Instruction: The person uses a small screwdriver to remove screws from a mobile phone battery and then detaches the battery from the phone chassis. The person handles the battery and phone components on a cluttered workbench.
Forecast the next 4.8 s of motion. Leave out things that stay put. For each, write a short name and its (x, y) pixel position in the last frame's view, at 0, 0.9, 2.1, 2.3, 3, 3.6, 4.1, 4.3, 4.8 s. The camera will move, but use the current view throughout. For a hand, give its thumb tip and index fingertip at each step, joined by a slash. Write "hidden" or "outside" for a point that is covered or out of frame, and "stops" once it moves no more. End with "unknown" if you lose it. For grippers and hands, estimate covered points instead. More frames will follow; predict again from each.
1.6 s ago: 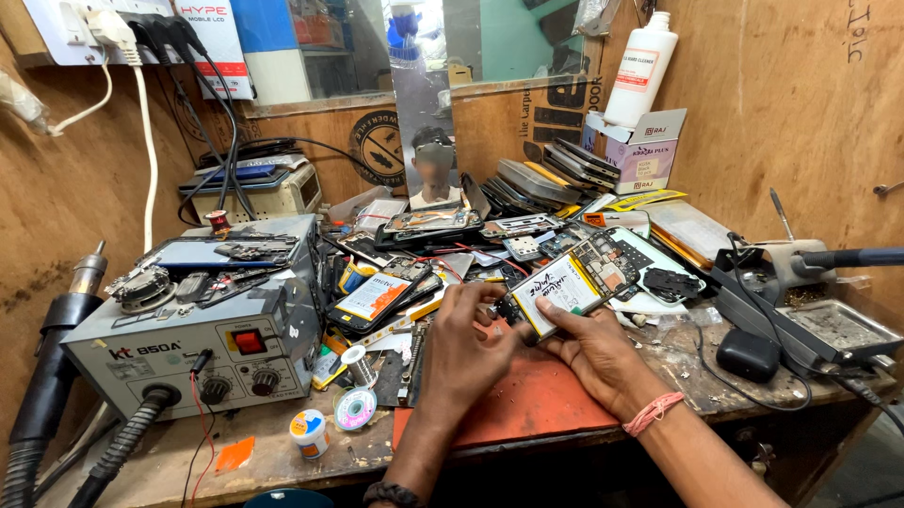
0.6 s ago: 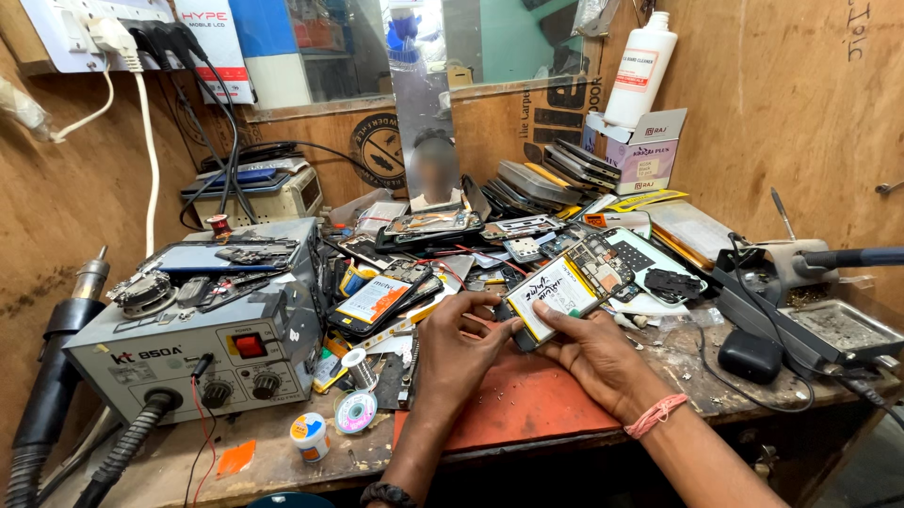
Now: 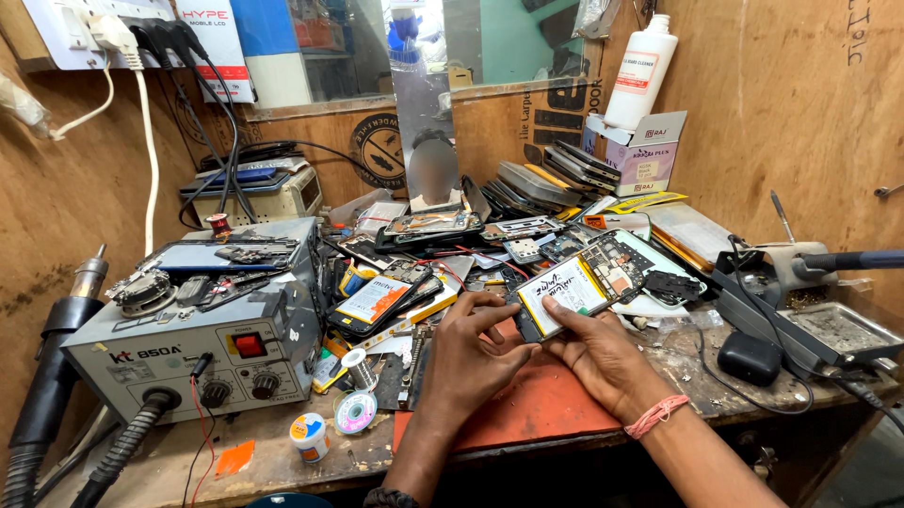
opened phone with white battery: (573, 289) (573, 286) (558, 293) (555, 293) (571, 272) (580, 273) (588, 272) stops
left hand: (534, 352)/(518, 303) (533, 352)/(515, 308) (505, 317)/(505, 310) (507, 319)/(504, 313) (479, 306)/(478, 311) (498, 352)/(532, 356) (476, 348)/(488, 327) (511, 356)/(541, 353) (507, 373)/(554, 378)
right hand: (555, 303)/(544, 294) (553, 303)/(543, 294) (535, 348)/(533, 307) (536, 345)/(542, 299) (554, 329)/(564, 280) (561, 324)/(572, 285) (566, 323)/(583, 280) (570, 321)/(584, 282) (574, 323)/(586, 283)

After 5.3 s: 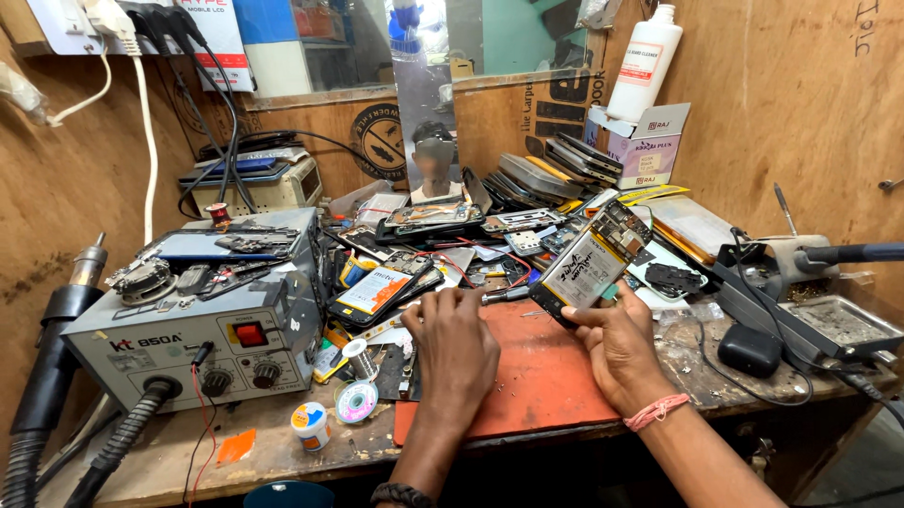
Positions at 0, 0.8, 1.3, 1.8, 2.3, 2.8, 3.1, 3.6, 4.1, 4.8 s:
opened phone with white battery: (590, 264) (538, 316) (536, 336) (525, 344) (525, 342) (527, 346) (523, 339) stops
small silver screwdriver: (506, 295) (506, 295) (506, 295) (506, 295) (506, 295) (506, 295) (499, 295) (598, 270) (546, 304) (537, 324)
small green square piece: (609, 291) (566, 298) (545, 302) (527, 314) stops
left hand: (475, 320)/(480, 293) (449, 315)/(452, 274) (440, 305)/(435, 271) (501, 339)/(492, 299) (495, 336)/(492, 308) (537, 366)/(523, 338) (538, 368)/(520, 338) (476, 320)/(488, 308) (476, 321)/(493, 317) (482, 323)/(495, 319)
right hand: (570, 313)/(586, 274) (576, 310)/(541, 286) (550, 306)/(545, 317) (532, 325)/(524, 308) (545, 287)/(547, 279) (518, 301)/(508, 288) (529, 292)/(517, 277) (609, 256)/(585, 255) (549, 311)/(537, 302) (538, 342)/(531, 281)

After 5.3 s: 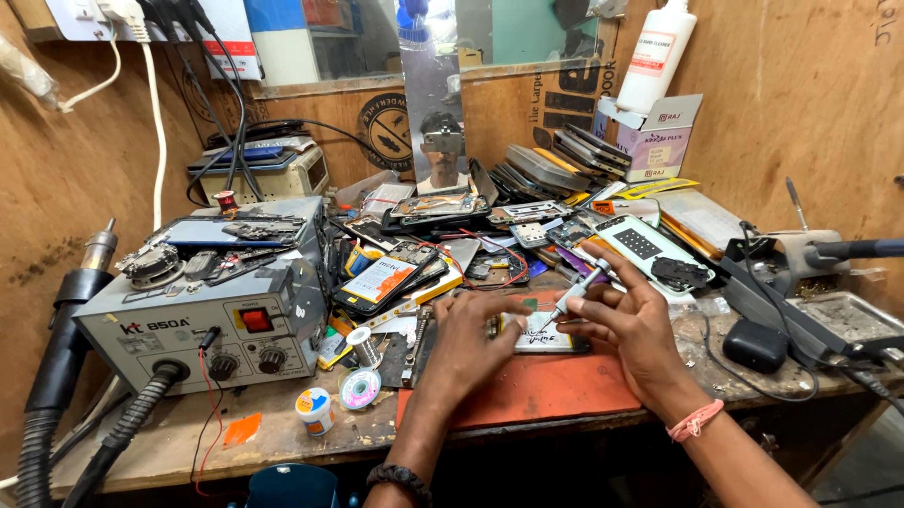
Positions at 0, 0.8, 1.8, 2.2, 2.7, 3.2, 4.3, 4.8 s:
small silver screwdriver: (571, 295) (612, 302) (614, 309) (615, 308) (614, 303) (612, 296) (601, 308) (603, 304)
left hand: (524, 325)/(527, 316) (542, 335)/(531, 328) (544, 342)/(531, 329) stops
right hand: (575, 304)/(583, 244) (626, 296)/(629, 267) (622, 300)/(620, 276) (622, 301)/(621, 272) (618, 300)/(622, 253) (606, 307)/(614, 241) (593, 309)/(594, 262) (588, 314)/(597, 259)

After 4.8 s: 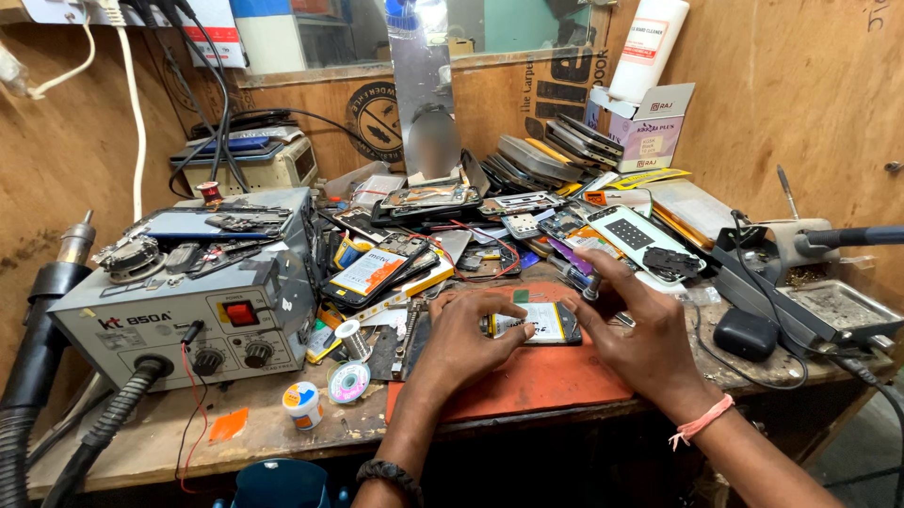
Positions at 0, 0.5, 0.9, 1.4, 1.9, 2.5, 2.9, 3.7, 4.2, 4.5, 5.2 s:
right hand: (574, 303)/(583, 248) (580, 301)/(580, 246) (583, 296)/(581, 245) (573, 302)/(573, 247) (589, 290)/(603, 231) (585, 295)/(594, 236) (586, 295)/(594, 236) (585, 294)/(593, 237) (582, 297)/(590, 237) (589, 296)/(586, 237) (587, 300)/(582, 240)

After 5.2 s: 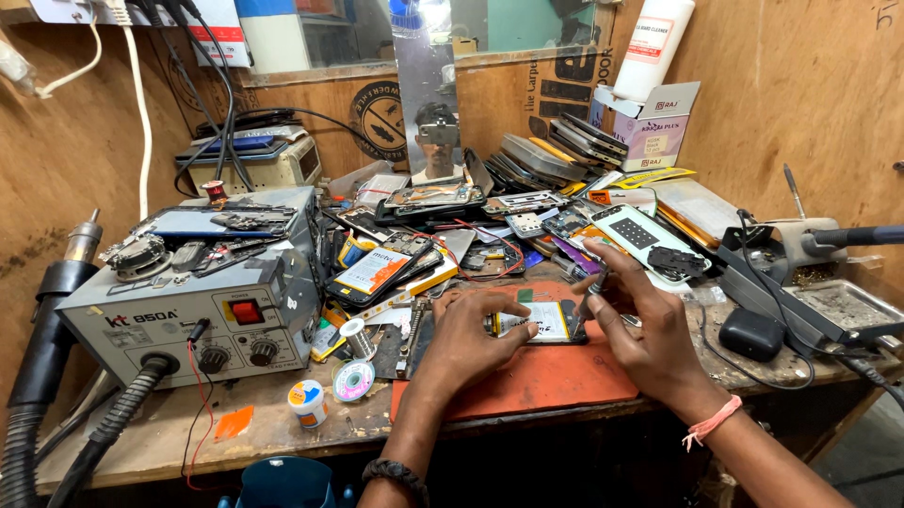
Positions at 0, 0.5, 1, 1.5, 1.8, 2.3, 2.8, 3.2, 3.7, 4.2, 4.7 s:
right hand: (594, 299)/(589, 239) (597, 298)/(591, 237) (605, 302)/(590, 239) (582, 299)/(590, 248) (594, 301)/(588, 240) (601, 296)/(590, 238) (600, 302)/(587, 239) (575, 300)/(585, 246) (575, 304)/(586, 248) (588, 296)/(594, 237) (589, 298)/(596, 236)

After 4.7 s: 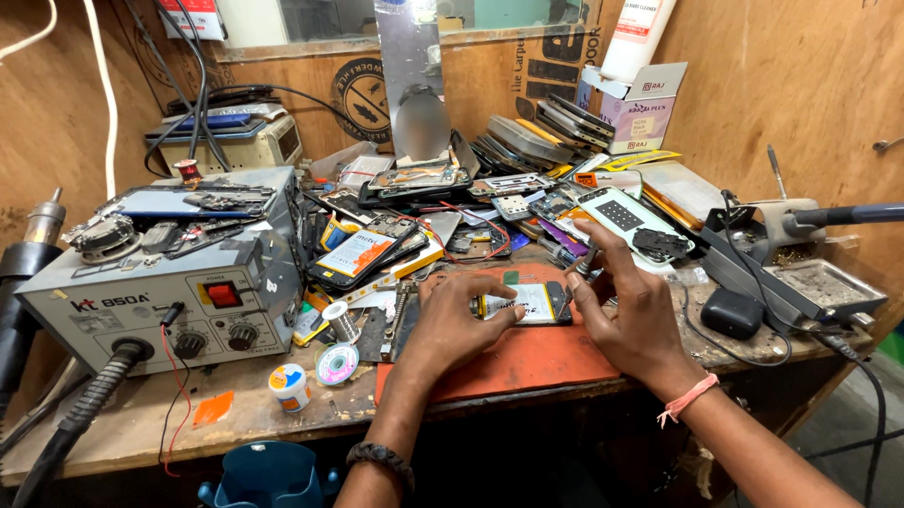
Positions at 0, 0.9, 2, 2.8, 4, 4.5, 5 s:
right hand: (575, 280)/(582, 217) (571, 281)/(583, 220) (584, 288)/(589, 214) (568, 288)/(569, 223) (575, 283)/(562, 226) (555, 290)/(563, 237) (598, 280)/(585, 240)

